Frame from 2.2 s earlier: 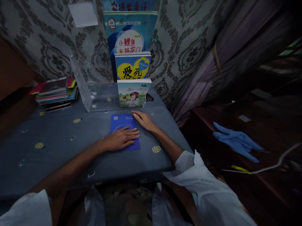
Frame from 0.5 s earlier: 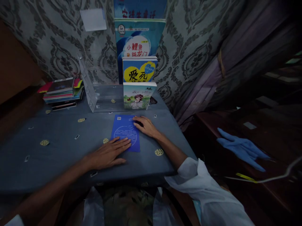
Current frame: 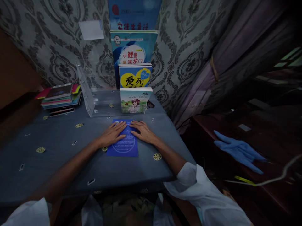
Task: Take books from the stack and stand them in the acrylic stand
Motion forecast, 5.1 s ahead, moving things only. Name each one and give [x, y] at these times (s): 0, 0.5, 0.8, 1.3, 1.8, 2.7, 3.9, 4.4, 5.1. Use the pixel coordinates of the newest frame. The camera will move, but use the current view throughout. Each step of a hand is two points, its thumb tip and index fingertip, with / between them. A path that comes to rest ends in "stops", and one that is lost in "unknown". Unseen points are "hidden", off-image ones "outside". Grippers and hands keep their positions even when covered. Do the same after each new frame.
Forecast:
blue booklet: [124, 137] [123, 138] [123, 139] [121, 164] [129, 140] [127, 138] stops
left hand: [126, 135]/[127, 125] [123, 130]/[123, 120] [124, 132]/[123, 122] [126, 152]/[129, 137] [109, 132]/[123, 138] [120, 138]/[119, 126] [135, 131]/[139, 125] [138, 143]/[144, 140] [131, 159]/[136, 143]
right hand: [131, 132]/[128, 126] [127, 149]/[123, 138] [128, 164]/[125, 145] [135, 182]/[124, 172] [144, 141]/[140, 143] [134, 131]/[133, 128] [142, 123]/[137, 119] [139, 125]/[134, 122] [136, 128]/[134, 124]

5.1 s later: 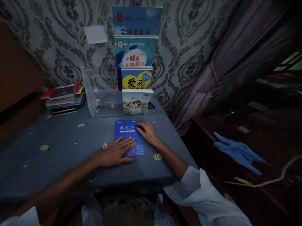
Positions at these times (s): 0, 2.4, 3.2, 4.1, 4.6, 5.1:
blue booklet: [128, 137] [137, 97] [136, 101] stops
right hand: [137, 128]/[135, 124] [148, 99]/[145, 100] [148, 103]/[146, 97] [147, 105]/[145, 99] [149, 106]/[147, 100] [139, 127]/[136, 121]

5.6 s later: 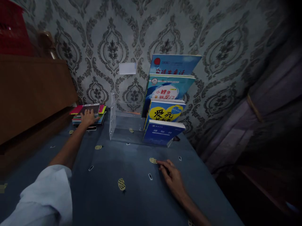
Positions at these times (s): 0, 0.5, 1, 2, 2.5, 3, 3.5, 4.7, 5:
paperback with purple illustrated front and dark back: [91, 109] [90, 110] [90, 115] [87, 153] [88, 153] [90, 166] [126, 178] [145, 184] [144, 185]
left hand: [98, 116]/[92, 110] [96, 114]/[94, 115] [93, 124]/[92, 118] [82, 172]/[91, 159] [92, 138]/[94, 134] [96, 149]/[97, 142] [127, 158]/[126, 149] [148, 167]/[150, 157] [153, 167]/[157, 158]
right hand: [160, 165]/[155, 163] [160, 165]/[155, 162] [160, 165]/[155, 162] [159, 166]/[154, 163] [158, 167]/[152, 164] [158, 167]/[150, 164] [157, 168]/[150, 164] [159, 169]/[154, 160] [162, 169]/[157, 155]

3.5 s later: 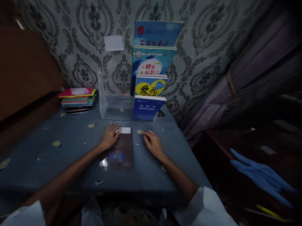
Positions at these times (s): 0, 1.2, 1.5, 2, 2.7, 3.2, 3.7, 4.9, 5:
paperback with purple illustrated front and dark back: [118, 147] [132, 147] stops
left hand: [119, 132]/[119, 126] [137, 137]/[139, 130] [140, 136]/[144, 130] [140, 139]/[145, 135] [141, 158]/[149, 156] [140, 175]/[150, 171] [126, 137]/[130, 133] [110, 175]/[122, 164] [114, 176]/[125, 165]
right hand: [144, 136]/[138, 134] [145, 137]/[141, 130] [148, 136]/[144, 127] [149, 135]/[147, 126] [147, 136]/[144, 128] [144, 138]/[140, 132] [142, 139]/[139, 132] stops

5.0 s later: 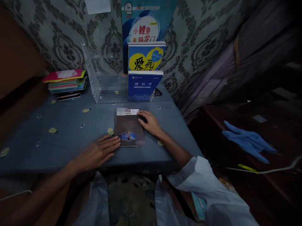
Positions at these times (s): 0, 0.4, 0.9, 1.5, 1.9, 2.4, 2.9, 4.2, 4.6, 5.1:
paperback with purple illustrated front and dark back: [129, 127] [129, 127] [129, 127] [129, 128] [129, 132] [125, 163] [128, 132] [130, 125] stops
left hand: [114, 153]/[123, 143] [138, 158]/[146, 146] [141, 148]/[146, 135] [129, 120]/[129, 111] [124, 124]/[124, 114] [122, 149]/[125, 134] [111, 128]/[118, 126] [120, 120]/[120, 112] [125, 117]/[125, 110] [136, 115]/[138, 108]
right hand: [139, 119]/[135, 114] [138, 119]/[135, 114] [141, 118]/[135, 114] [141, 119]/[135, 114] [141, 133]/[136, 126] [144, 165]/[136, 154] [146, 134]/[142, 135] [141, 113]/[137, 110] [143, 111]/[139, 106] [144, 110]/[140, 105]

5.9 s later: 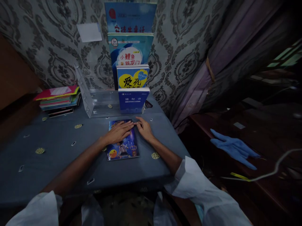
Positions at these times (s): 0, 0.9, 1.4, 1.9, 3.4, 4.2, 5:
left hand: [130, 132]/[135, 126] [133, 163]/[142, 155] [129, 158]/[136, 151] [110, 130]/[114, 124] [136, 173]/[143, 156] [131, 138]/[133, 128] [117, 147]/[114, 130]
right hand: [137, 123]/[133, 117] [134, 124]/[131, 120] [133, 126]/[131, 121] [133, 127]/[130, 123] [132, 127]/[129, 124] [134, 124]/[131, 120] [109, 146]/[108, 132]

